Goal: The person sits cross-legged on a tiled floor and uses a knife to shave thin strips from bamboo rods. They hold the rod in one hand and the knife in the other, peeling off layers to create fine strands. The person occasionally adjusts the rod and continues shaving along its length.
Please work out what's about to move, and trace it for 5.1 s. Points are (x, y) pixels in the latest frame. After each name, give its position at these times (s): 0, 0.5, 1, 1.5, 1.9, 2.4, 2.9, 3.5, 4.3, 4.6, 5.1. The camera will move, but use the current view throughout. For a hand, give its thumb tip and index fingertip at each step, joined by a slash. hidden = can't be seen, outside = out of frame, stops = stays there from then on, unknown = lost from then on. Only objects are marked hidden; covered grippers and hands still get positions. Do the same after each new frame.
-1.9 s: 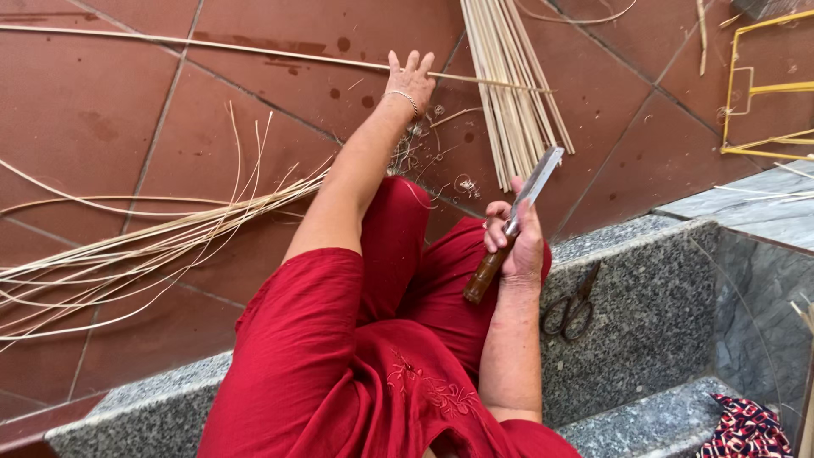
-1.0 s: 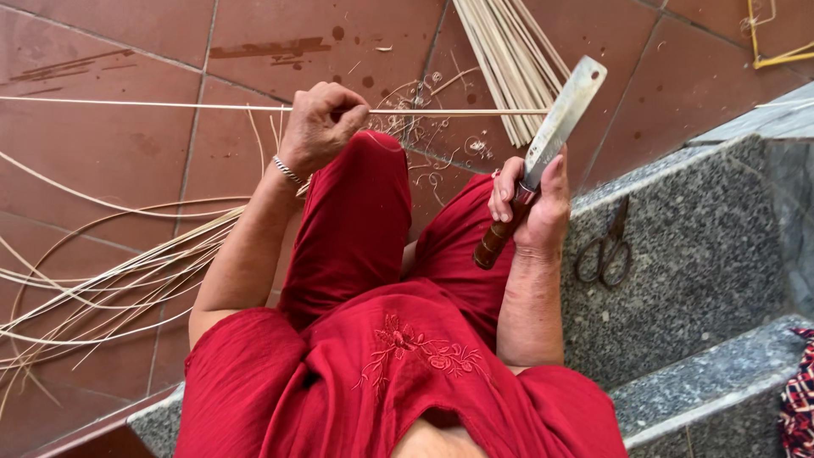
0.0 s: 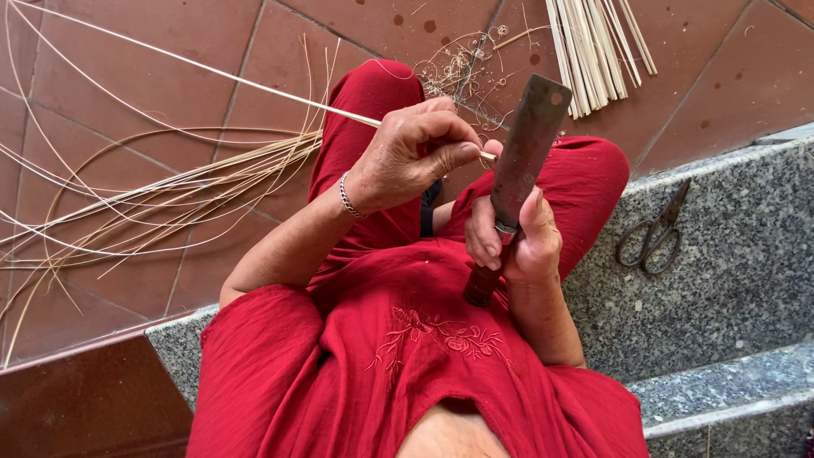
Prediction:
wooden-handled knife: (514, 195) (516, 201) (513, 198) (526, 202) (528, 201) (556, 194) (546, 200) (547, 184) (553, 163) (579, 157) (629, 165)
long bamboo strip: (254, 84) (268, 82) (269, 91) (279, 99) (286, 117) (307, 102) (324, 131) (351, 125) (351, 123) (418, 126) (418, 107)
left hand: (477, 154)/(474, 147) (486, 161)/(475, 153) (491, 171)/(479, 163) (485, 172)/(478, 167) (493, 180)/(484, 177) (489, 172)/(480, 165) (514, 179)/(501, 176) (552, 179)/(548, 139) (531, 103)/(528, 95) (401, 57)/(424, 41) outside
right hand: (547, 195)/(492, 143) (550, 200)/(497, 150) (544, 202)/(497, 159) (561, 201)/(494, 160) (562, 199)/(497, 170) (588, 195)/(521, 162) (583, 202)/(512, 170) (578, 188)/(524, 173) (592, 152)/(533, 130) (619, 148)/(562, 132) (667, 152)/(618, 139)

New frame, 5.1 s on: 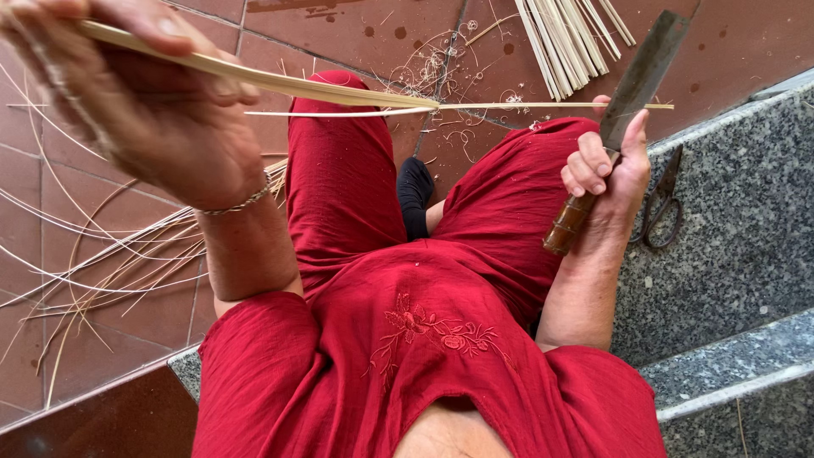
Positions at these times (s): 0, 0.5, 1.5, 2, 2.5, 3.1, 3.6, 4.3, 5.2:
wooden-handled knife: (614, 136) (626, 140) (490, 142) (558, 124) (626, 132) (677, 135) (556, 154) (460, 142) (510, 125)
long bamboo strip: (375, 112) (402, 137) (382, 123) (405, 104) (409, 98) (421, 119) (420, 102) (424, 98) (380, 111)
left hand: (44, 49)/(60, 6) outside (537, 80)/(525, 78) outside outside outside/(88, 7) outside (222, 1)/outside (554, 38)/(538, 34)
right hand: (652, 117)/(599, 112) (671, 131)/(603, 93) (506, 120)/(485, 138) (597, 102)/(541, 91) (667, 109)/(619, 100) (726, 130)/(688, 86) (595, 146)/(544, 103) (491, 119)/(444, 92) (526, 87)/(495, 106)

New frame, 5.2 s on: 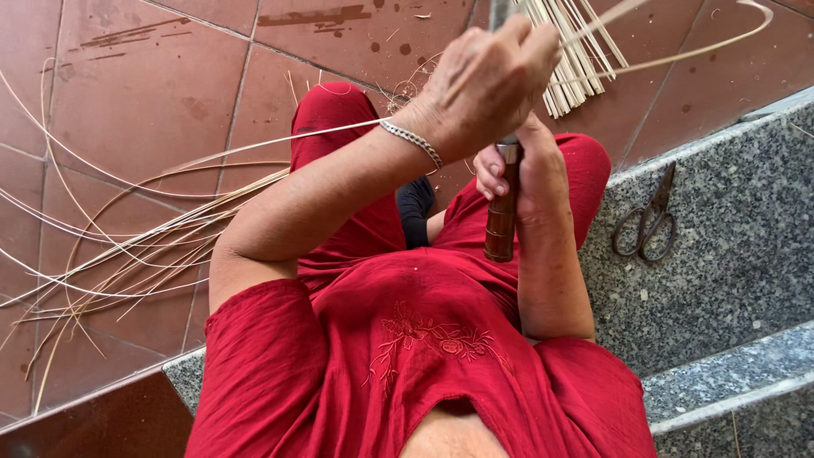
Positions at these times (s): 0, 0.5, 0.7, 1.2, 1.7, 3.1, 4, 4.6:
wooden-handled knife: (506, 137) (481, 140) (490, 120) (551, 120) (593, 127) (489, 131) (522, 118) (438, 127)
long bamboo strip: (382, 121) (355, 127) (466, 94) (427, 104) (424, 104) (481, 84) (415, 104) (446, 76)
left hand: (548, 56)/(534, 52) (519, 32)/(501, 42) (476, 15)/(462, 34) outside outside (497, 50)/(508, 32) (338, 22)/(369, 23) (375, 33)/(392, 16)
right hand: (521, 101)/(492, 118) (504, 105)/(475, 98) (518, 97)/(474, 89) (584, 99)/(537, 89) (630, 102)/(587, 91) (506, 91)/(479, 90) (553, 87)/(508, 79) (458, 100)/(415, 93)

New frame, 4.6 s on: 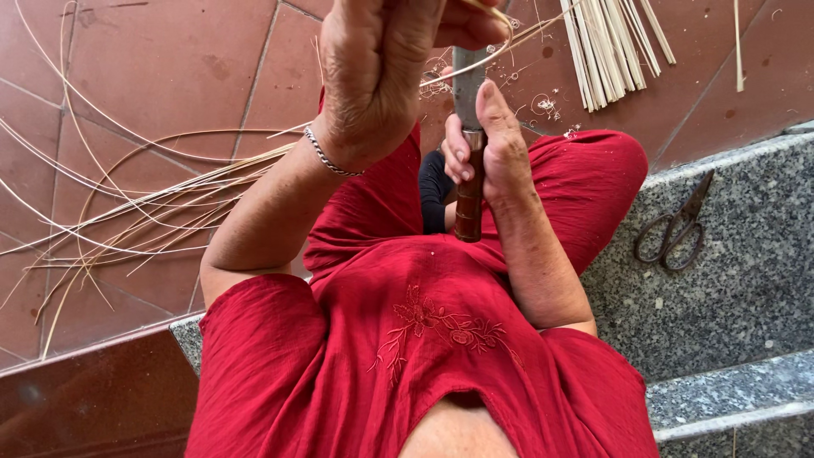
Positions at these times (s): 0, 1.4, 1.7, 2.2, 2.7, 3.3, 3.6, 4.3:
wooden-handled knife: (469, 112) (412, 113) (469, 104) (490, 97) (422, 123) (424, 123) (440, 115) (416, 128)
long bamboo strip: (490, 57) (464, 68) (513, 51) (499, 35) (522, 31) (237, 47) (233, 52) outside
thin bamboo strand: hidden hidden hidden hidden hidden (529, 44) (533, 49) (447, 38)
left hand: outside (241, 6)/outside (217, 5)/outside outside/(145, 7) outside (40, 33)/(40, 30) (138, 58)/(146, 58) (240, 28)/(249, 25)
right hand: (496, 85)/(449, 73) (428, 94)/(389, 88) (487, 87)/(448, 78) (512, 77)/(471, 70) (435, 95)/(396, 88) (432, 94)/(398, 86) (455, 85)/(422, 77) (423, 116)/(395, 117)

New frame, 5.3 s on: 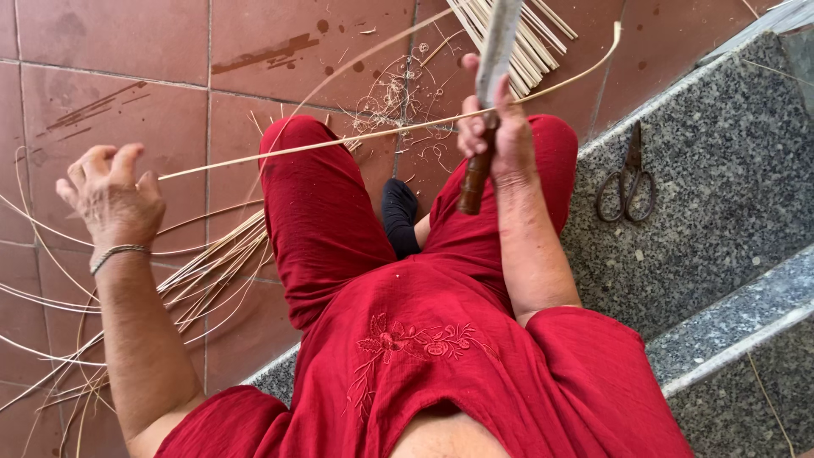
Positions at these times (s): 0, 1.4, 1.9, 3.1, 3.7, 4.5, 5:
wooden-handled knife: (487, 102) (562, 88) (515, 117) (481, 170) (473, 172) (473, 167) (466, 160)
long bamboo strip: (369, 135) (256, 184) (237, 181) (232, 178) (232, 177) (230, 181) (234, 196)
left hand: (148, 175)/(141, 155) (360, 161)/(361, 146) (454, 137)/(456, 134) (445, 152)/(440, 149) (446, 159)/(433, 160) (435, 159)/(431, 158) (443, 154)/(438, 158)
right hand: (511, 78)/(468, 60) (529, 101)/(546, 42) (541, 123)/(495, 73) (507, 173)/(457, 144) (499, 171)/(451, 150) (496, 155)/(437, 150) (492, 147)/(443, 151)

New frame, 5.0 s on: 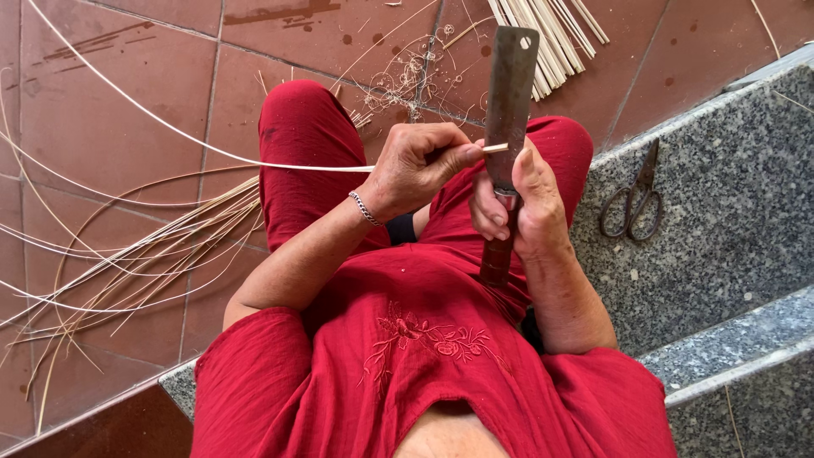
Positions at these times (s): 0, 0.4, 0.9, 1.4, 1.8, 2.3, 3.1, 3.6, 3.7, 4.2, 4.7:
wooden-handled knife: (505, 159) (532, 151) (544, 151) (549, 139) (545, 139) (582, 117) (652, 121) (474, 144) (476, 138) (515, 109) (612, 98)
long bamboo strip: (254, 163) (263, 154) (278, 158) (290, 165) (292, 167) (291, 160) (364, 131) (323, 143) (322, 142) (333, 138) (372, 116)
left hand: (479, 149)/(471, 152) (469, 148)/(467, 154) (504, 149)/(501, 146) (525, 130)/(515, 95) (572, 140)/(582, 116) (460, 108)/(457, 103) (250, 43)/(267, 18) (481, 109)/(467, 57) (493, 105)/outside (495, 84)/(487, 79) (104, 32)/(148, 17)
right hand: (536, 149)/(482, 146) (564, 145)/(490, 134) (574, 159)/(505, 140) (587, 146)/(530, 142) (584, 142)/(527, 151) (627, 98)/(564, 93) (693, 119)/(633, 77) (495, 123)/(468, 126) (499, 116)/(471, 120) (548, 89)/(493, 102) (649, 78)/(594, 81)

